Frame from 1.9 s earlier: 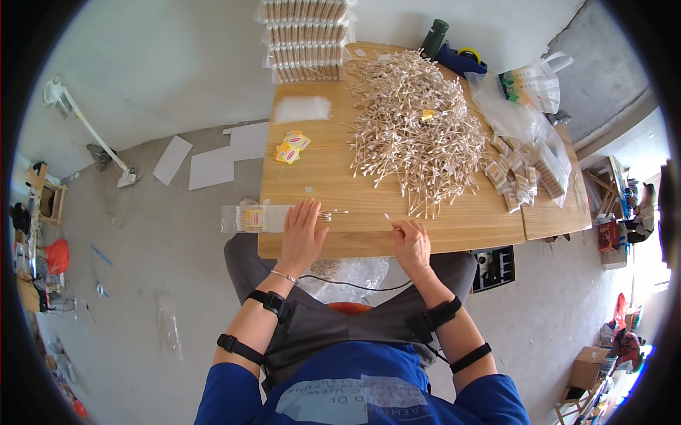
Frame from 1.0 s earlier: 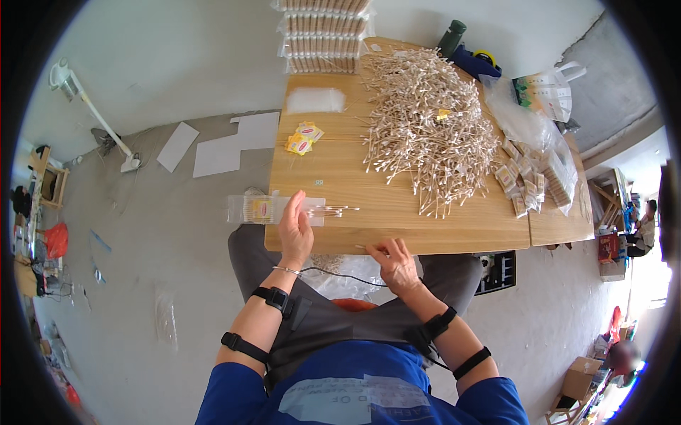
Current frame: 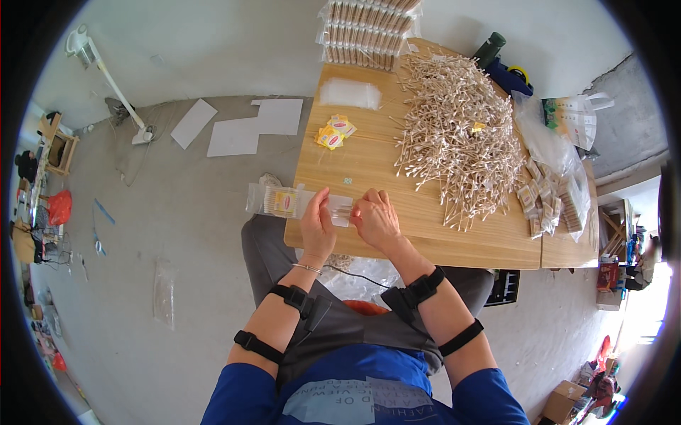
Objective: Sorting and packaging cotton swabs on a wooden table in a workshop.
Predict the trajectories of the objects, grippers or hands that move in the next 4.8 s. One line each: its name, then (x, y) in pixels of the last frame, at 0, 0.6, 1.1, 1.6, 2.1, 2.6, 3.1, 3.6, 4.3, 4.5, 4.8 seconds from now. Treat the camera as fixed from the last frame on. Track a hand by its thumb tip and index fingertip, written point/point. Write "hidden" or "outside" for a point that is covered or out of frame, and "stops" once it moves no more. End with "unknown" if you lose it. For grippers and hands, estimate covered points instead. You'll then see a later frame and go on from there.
wooden cotton swab: hidden hidden (373, 208) (373, 208) (367, 207) (379, 212) (384, 228) (389, 232) (389, 240) (388, 236) (392, 232)
small bunch of cotton swabs: (344, 210) (342, 205) (355, 203) (355, 203) (351, 204) (366, 204) stops
right hand: (354, 219)/(356, 214) (357, 214)/(355, 209) (401, 217)/(399, 207) (369, 256)/(366, 251) (377, 213)/(378, 205) (386, 223)/(389, 223) (382, 233)/(386, 231) (387, 237)/(388, 234) (388, 239)/(384, 241) (387, 238)/(384, 243) (393, 237)/(386, 243)

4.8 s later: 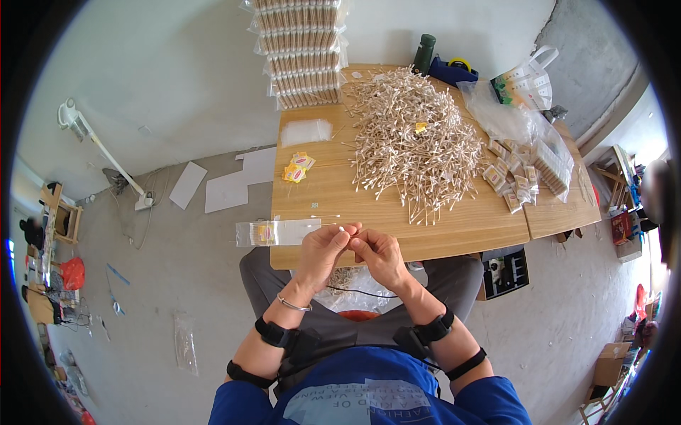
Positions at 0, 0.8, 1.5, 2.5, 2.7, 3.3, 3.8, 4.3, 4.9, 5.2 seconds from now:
right hand: (351, 240)/(349, 247) (349, 241)/(348, 247) (348, 245)/(349, 252) (350, 245)/(346, 259) stops

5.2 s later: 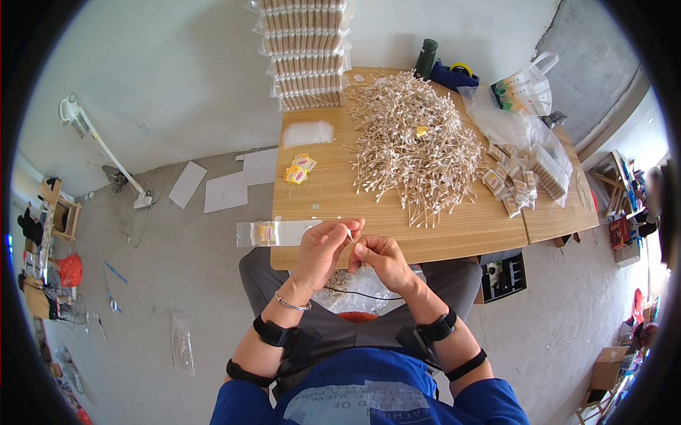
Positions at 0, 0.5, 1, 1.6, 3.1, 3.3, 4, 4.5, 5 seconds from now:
left hand: (340, 227)/(352, 223) (340, 228)/(350, 230) (341, 229)/(350, 230) (347, 231)/(358, 232) (321, 247)/(318, 243) (309, 254)/(298, 233) (336, 238)/(329, 220) (336, 241)/(329, 229) (335, 241)/(330, 233)
right hand: (355, 244)/(351, 261) (353, 245)/(348, 262) (351, 246)/(349, 258) (355, 241)/(347, 257) (349, 270)/(352, 275) (351, 283)/(358, 278) (388, 206)/(397, 188) (360, 232)/(359, 213) (364, 225)/(376, 205)

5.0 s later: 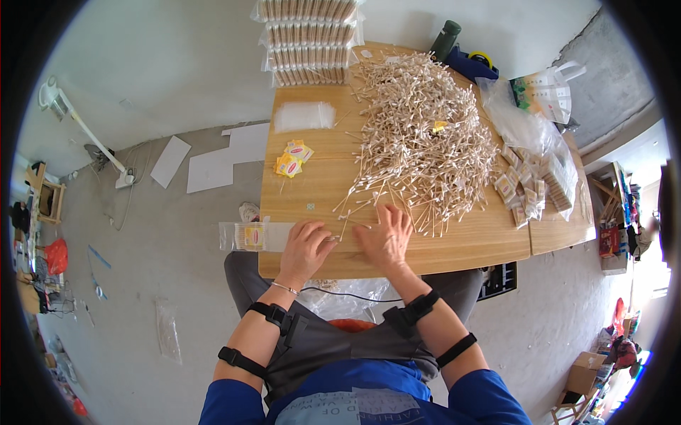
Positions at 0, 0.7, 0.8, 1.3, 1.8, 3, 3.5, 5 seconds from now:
left hand: (332, 243)/(327, 235) (335, 244)/(330, 236) (335, 245)/(331, 233) (340, 243)/(323, 218) (342, 246)/(323, 220) (324, 229)/(320, 215) (323, 230)/(320, 225) (289, 216)/(294, 207)
right hand: (366, 225)/(381, 204) (360, 224)/(357, 220) (349, 231)/(343, 225) (367, 208)/(364, 200) (336, 226)/(334, 223) (356, 233)/(358, 223) (371, 228)/(374, 221) (360, 281)/(359, 277)

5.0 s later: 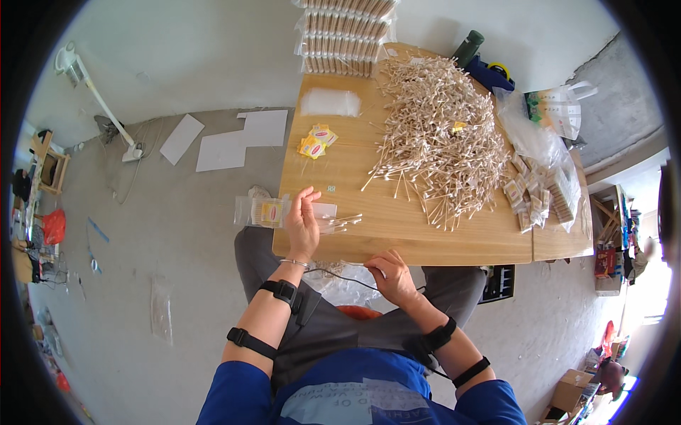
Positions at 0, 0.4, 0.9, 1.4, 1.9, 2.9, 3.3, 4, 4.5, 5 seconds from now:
small bunch of cotton swabs: (338, 223) (324, 218) (324, 218) (331, 215) (331, 215) (333, 213) (334, 214) (343, 210) (348, 215) (355, 213)
left hand: (307, 197)/(311, 190) (290, 196)/(303, 186) (301, 197)/(307, 188) (307, 199)/(311, 189) (309, 199)/(312, 190) (310, 199)/(313, 191) (308, 198)/(313, 190) (343, 239)/(330, 198) (350, 234)/(343, 213) (335, 209)/(333, 200)
right hand: (369, 268)/(369, 263) (326, 255)/(335, 218) (328, 238)/(338, 203) (347, 215)/(349, 207) (345, 218)/(348, 212) (350, 214)/(352, 209) (365, 223)/(364, 215) (394, 211)/(406, 201) (381, 203)/(382, 197) (365, 209)/(364, 204)

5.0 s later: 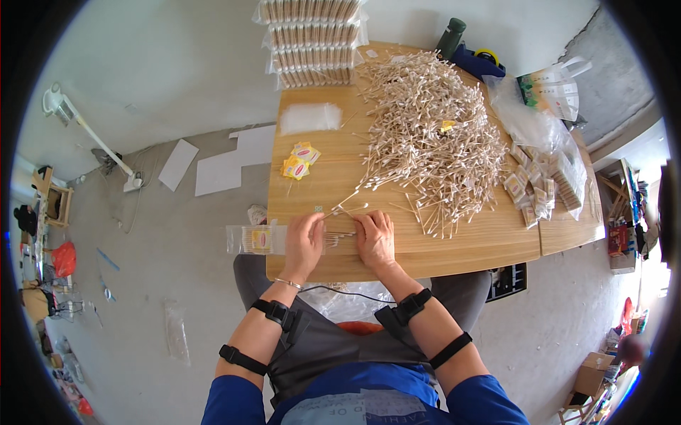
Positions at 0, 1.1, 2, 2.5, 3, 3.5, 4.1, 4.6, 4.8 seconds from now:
left hand: (326, 227)/(324, 219) (339, 216)/(337, 210) (345, 215)/(345, 215) (375, 220)/(367, 209) (362, 215)/(356, 212) (347, 213)/(344, 211) (355, 287)/(350, 283) (359, 222)/(354, 217) (358, 217)/(353, 218)
right hand: (358, 224)/(356, 218) (386, 231)/(393, 215) (391, 219)/(393, 217) (392, 228)/(397, 216) stops

